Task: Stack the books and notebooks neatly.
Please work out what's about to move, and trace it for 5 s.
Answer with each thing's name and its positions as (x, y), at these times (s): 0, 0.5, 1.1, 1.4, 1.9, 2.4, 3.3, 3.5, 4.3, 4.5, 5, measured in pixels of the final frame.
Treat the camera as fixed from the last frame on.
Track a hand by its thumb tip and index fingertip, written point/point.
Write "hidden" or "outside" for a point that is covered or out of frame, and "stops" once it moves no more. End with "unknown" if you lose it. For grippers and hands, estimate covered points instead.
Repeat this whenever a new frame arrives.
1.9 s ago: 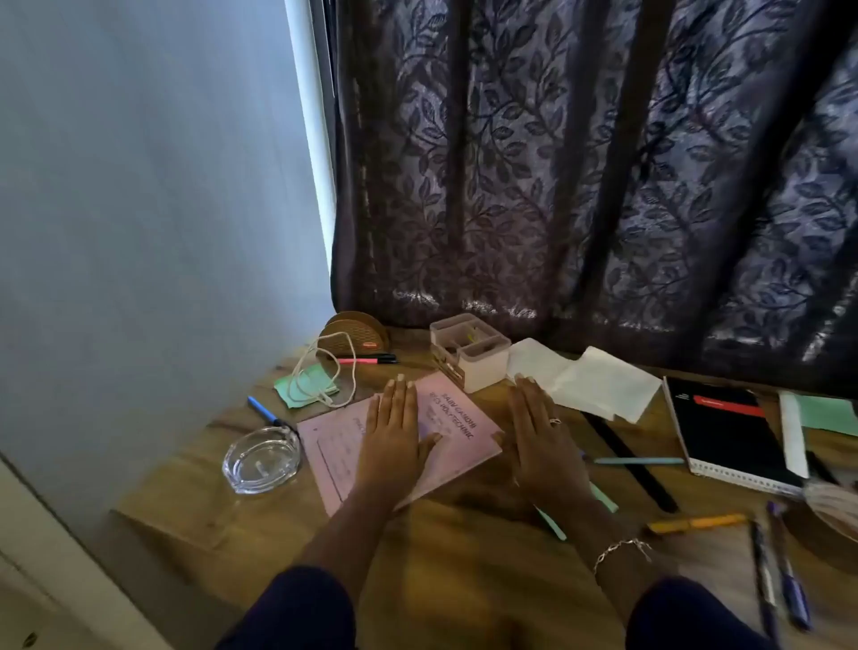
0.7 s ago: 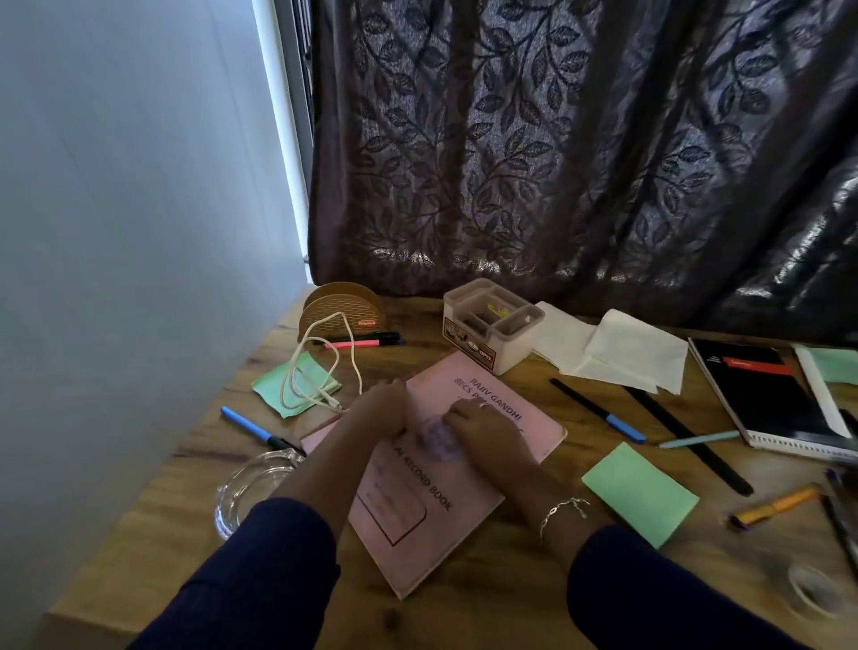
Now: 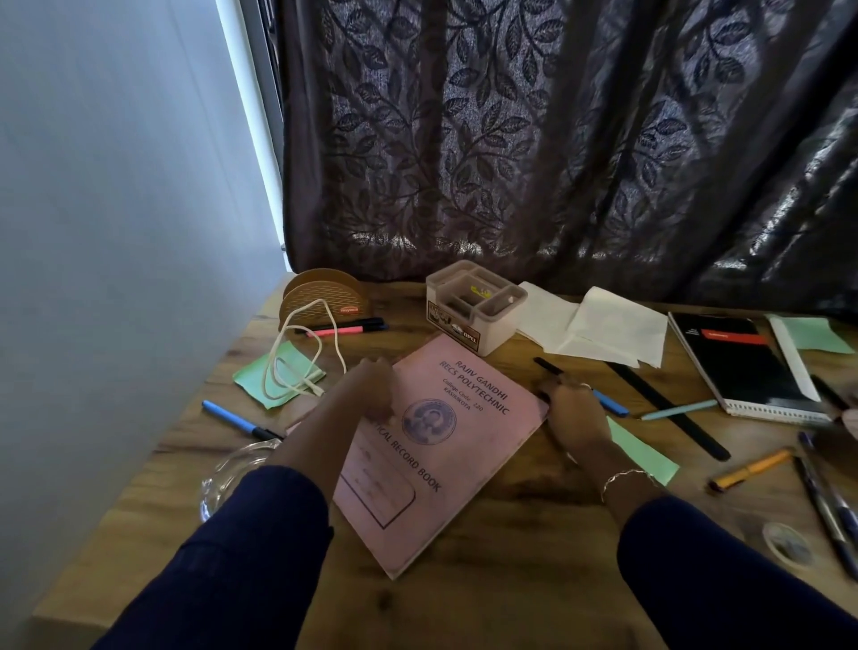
pink practical record book: (421, 449) (422, 448) (449, 420) (468, 476) (466, 509) (549, 461) stops
left hand: (392, 421)/(381, 365) (397, 415)/(379, 363) (410, 322)/(407, 337) (392, 405)/(390, 409) (428, 477)/(374, 436) (606, 454)/(574, 419) outside outside outside outside (788, 412)/(783, 406)
right hand: (545, 400)/(538, 388) (492, 478)/(494, 448) (516, 439)/(536, 423) (541, 448)/(547, 429) (541, 472)/(547, 458) (673, 462)/(661, 419) outside outside outside outside outside

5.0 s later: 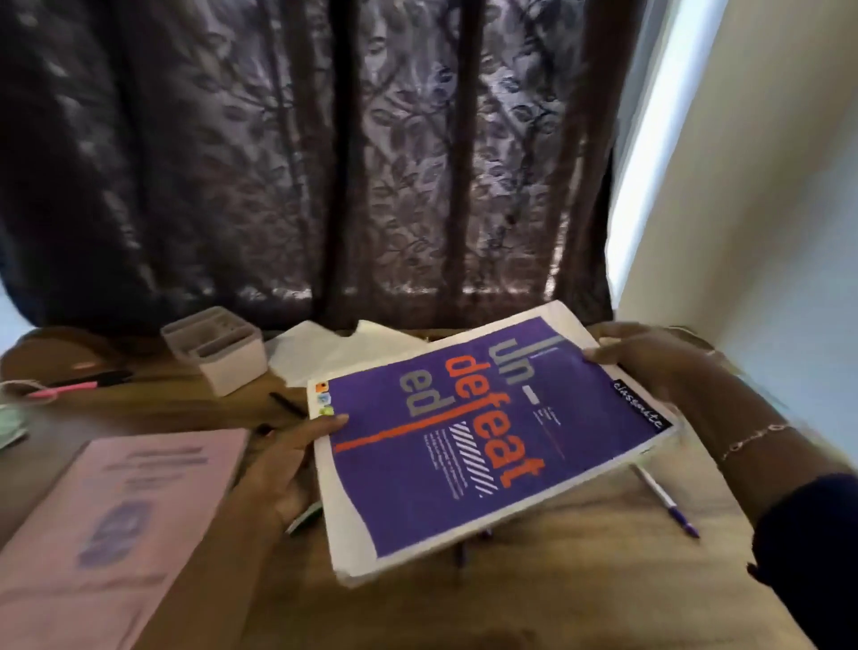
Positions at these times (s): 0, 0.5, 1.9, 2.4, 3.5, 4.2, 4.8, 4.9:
purple Classmate notebook: (483, 429) (188, 519) (143, 435) stops
black spiral notepad: (460, 377) (460, 377) (460, 377) (464, 378) (439, 314) (172, 472) (107, 551) (103, 555)
left hand: (356, 418)/(361, 414) outside/(6, 628) (326, 480)/(283, 422) (431, 372)/(421, 381) (409, 287)/(398, 273) (102, 441)/(115, 418) (54, 511)/(53, 501) (55, 514)/(53, 502)
right hand: (583, 358)/(571, 347) (237, 380)/(246, 348) (323, 481)/(332, 459) (497, 366)/(486, 355) (431, 292)/(420, 286) (215, 445)/(207, 425) (133, 525)/(171, 493) (130, 529)/(175, 491)

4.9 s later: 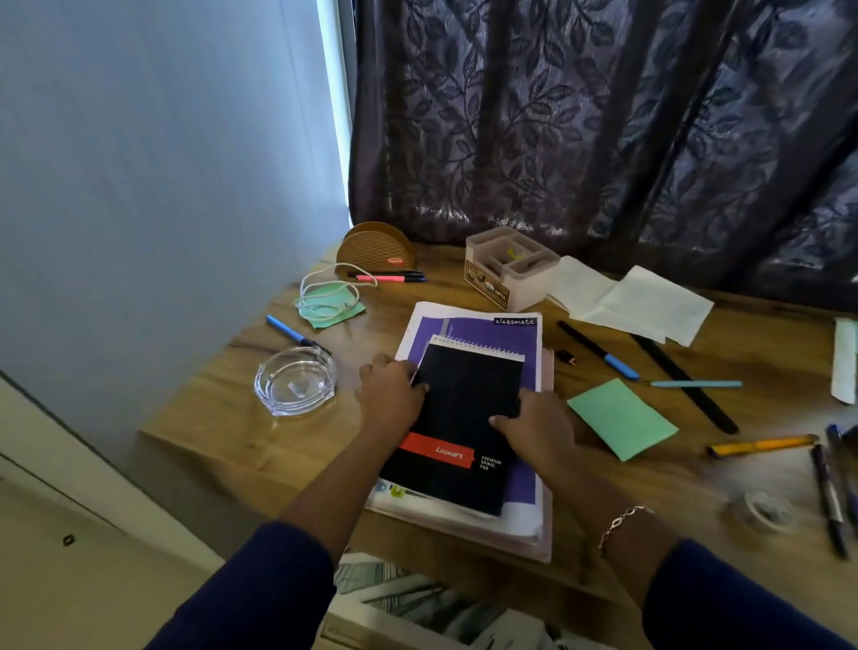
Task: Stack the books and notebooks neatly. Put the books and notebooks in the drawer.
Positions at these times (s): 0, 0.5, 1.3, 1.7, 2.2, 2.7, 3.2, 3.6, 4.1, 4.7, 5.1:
pink practical record book: (544, 516) (544, 516) (544, 516) (544, 516) (544, 516) (544, 516) (544, 516) (544, 516) (544, 516) (542, 466) (562, 402)
purple Classmate notebook: (483, 332) (483, 332) (483, 332) (483, 332) (483, 332) (483, 332) (483, 332) (483, 332) (483, 332) (475, 337) (486, 291)
black spiral notepad: (457, 423) (457, 420) (457, 420) (457, 420) (457, 420) (457, 420) (457, 420) (457, 420) (457, 420) (459, 415) (465, 394)
wooden desk drawer: hidden (392, 551) (409, 546) (416, 603) (416, 649) outside outside outside outside stops
left hand: (423, 380)/(414, 369) (457, 482)/(457, 473) (368, 535)/(414, 539) (405, 603)/(412, 620) (430, 625)/(423, 621) outside outside outside (349, 494)/(344, 492) (418, 419)/(399, 415) (412, 411)/(385, 396)
right hand: (489, 411)/(511, 389) (520, 500)/(531, 484) (530, 633)/(545, 609) outside (485, 649)/(475, 629) outside outside outside (511, 553)/(499, 552) (531, 417)/(536, 448) (518, 415)/(539, 428)

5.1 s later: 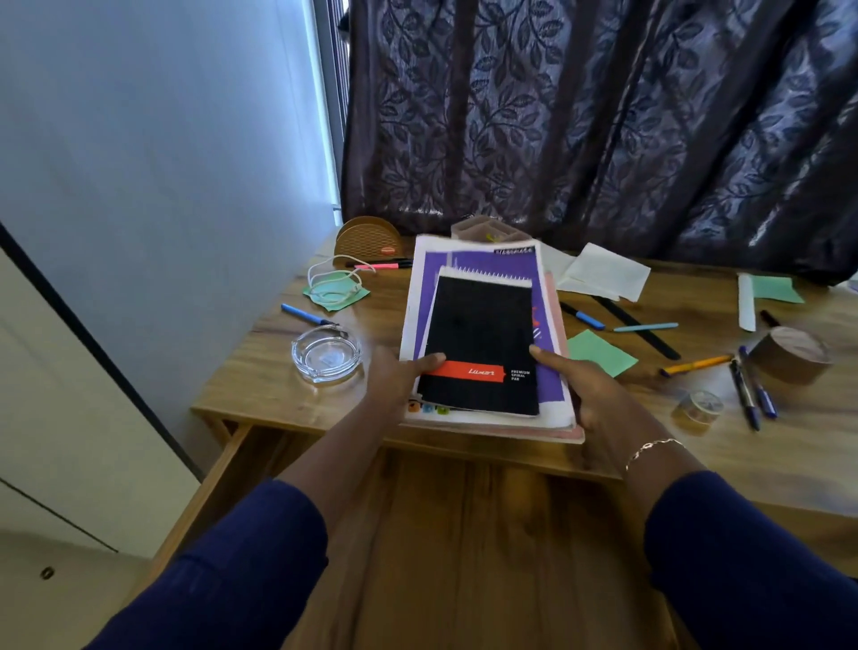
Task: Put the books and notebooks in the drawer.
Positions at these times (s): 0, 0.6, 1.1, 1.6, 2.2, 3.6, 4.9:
pink practical record book: (559, 335) (609, 281) (387, 262) (364, 247) (458, 590) (383, 577) (414, 527)
purple Classmate notebook: (480, 265) (506, 244) (502, 249) (496, 261) (411, 526) (351, 522) (380, 534)
black spiral notepad: (480, 343) (487, 344) (472, 355) (438, 382) (314, 612) (306, 572) (325, 461)
wooden desk drawer: (469, 556) (469, 556) (469, 556) (469, 556) (469, 556) (469, 556) (463, 642)
left hand: (444, 357)/(415, 352) (437, 371)/(402, 321) (455, 368)/(400, 323) (409, 393)/(350, 328) (270, 619)/(234, 625) (318, 622)/(317, 560) outside/(441, 564)
right hand: (528, 347)/(541, 362) (522, 379)/(553, 345) (513, 380)/(548, 345) (479, 426)/(520, 389) outside (341, 629)/(380, 618) outside/(433, 617)

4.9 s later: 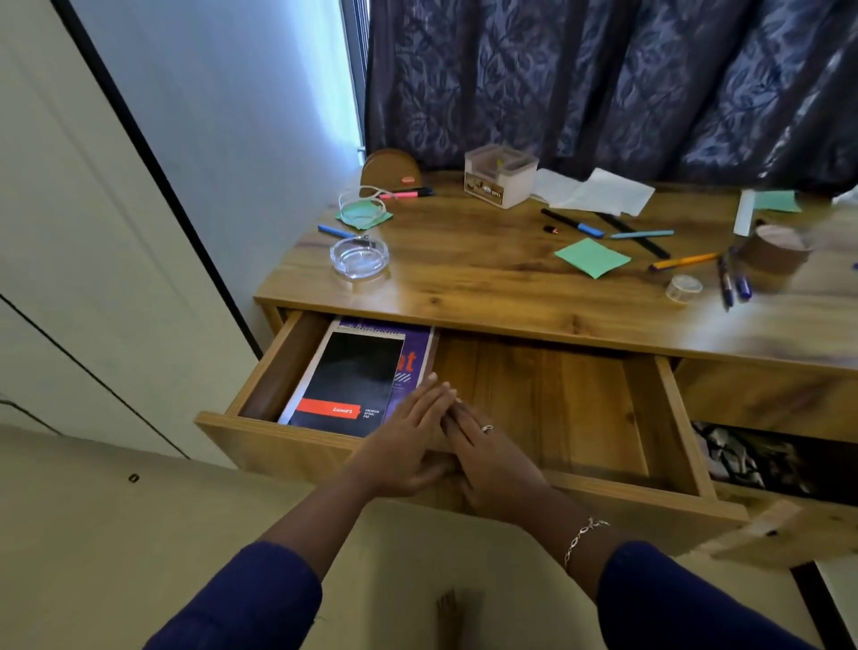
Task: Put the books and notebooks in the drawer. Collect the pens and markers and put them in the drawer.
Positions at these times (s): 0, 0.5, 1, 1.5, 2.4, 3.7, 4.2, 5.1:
wooden desk drawer: (469, 429) (467, 369) (460, 345) (462, 336) hidden hidden hidden hidden
bunch of orange, black and blue pens: (721, 273) (721, 273) (721, 273) (721, 273) (725, 280) (710, 284) (734, 213) (576, 225)
light blue pen: (642, 233) (642, 233) (642, 233) (642, 233) (642, 233) (642, 233) (642, 233) (618, 242)
left hand: (460, 455)/(453, 385) (468, 356)/(459, 305) (460, 339)/(459, 308) (532, 292)/(528, 283) (696, 230)/(677, 243) (688, 241)/(695, 238) (695, 198)/(699, 206) (569, 214)/(587, 210)
right hand: (446, 477)/(448, 427) (468, 372)/(475, 311) (478, 357)/(476, 313) (520, 304)/(518, 298) (686, 265)/(662, 250) (724, 282)/(694, 281) (715, 223)/(711, 214) (635, 230)/(622, 229)

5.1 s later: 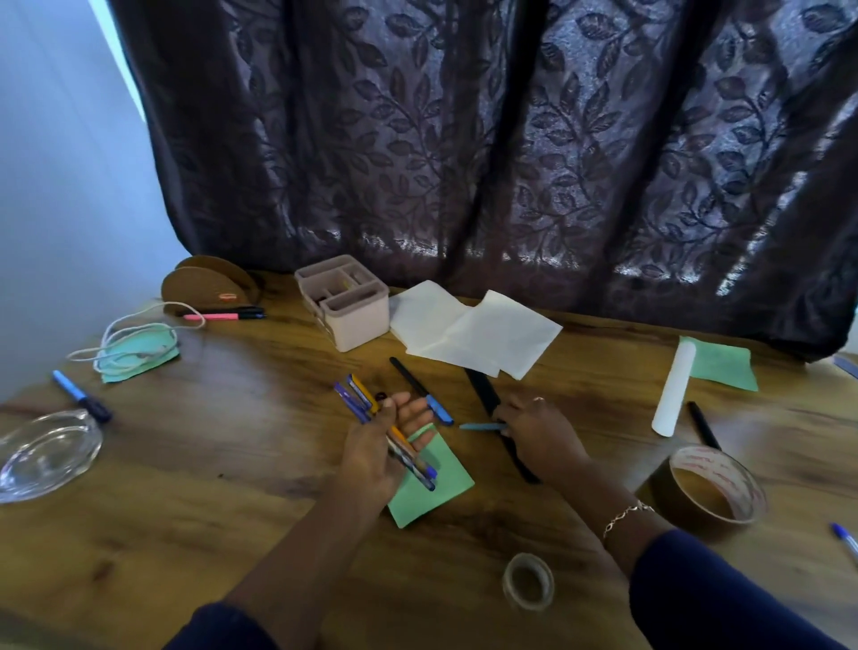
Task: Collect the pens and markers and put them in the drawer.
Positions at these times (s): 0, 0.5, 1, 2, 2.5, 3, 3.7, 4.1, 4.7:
bunch of orange, black and blue pens: (385, 429) (356, 409) (290, 397) outside (36, 376) (47, 316) (93, 289) (110, 300) (111, 297)
light blue pen: (483, 426) (383, 409) (339, 405) hidden hidden hidden hidden hidden hidden
black marker with blue cap: (422, 390) (422, 390) (431, 406) (58, 353) hidden hidden hidden hidden hidden
blue marker with black cap: (80, 395) (80, 395) (80, 395) (100, 404) (110, 409) (124, 351) (167, 299) (167, 305) (177, 308)
pink pen with dark cap: (221, 316) (221, 316) (221, 316) (221, 316) (221, 316) (215, 316) (212, 303) (193, 325) (200, 314)
left hand: (392, 397)/(414, 397) (378, 386)/(394, 388) (336, 385)/(350, 378) (71, 350)/(59, 354) (97, 391)/(115, 376) (119, 347)/(125, 328) (180, 301)/(177, 301) (186, 318)/(186, 311) (189, 312)/(190, 310)
right hand: (502, 417)/(491, 407) (388, 396)/(381, 392) (434, 409)/(423, 404) (161, 371)/(144, 375) (220, 321)/(217, 325) (233, 311)/(230, 312) (212, 288)/(203, 282) (248, 297)/(247, 296) (223, 286)/(223, 283)

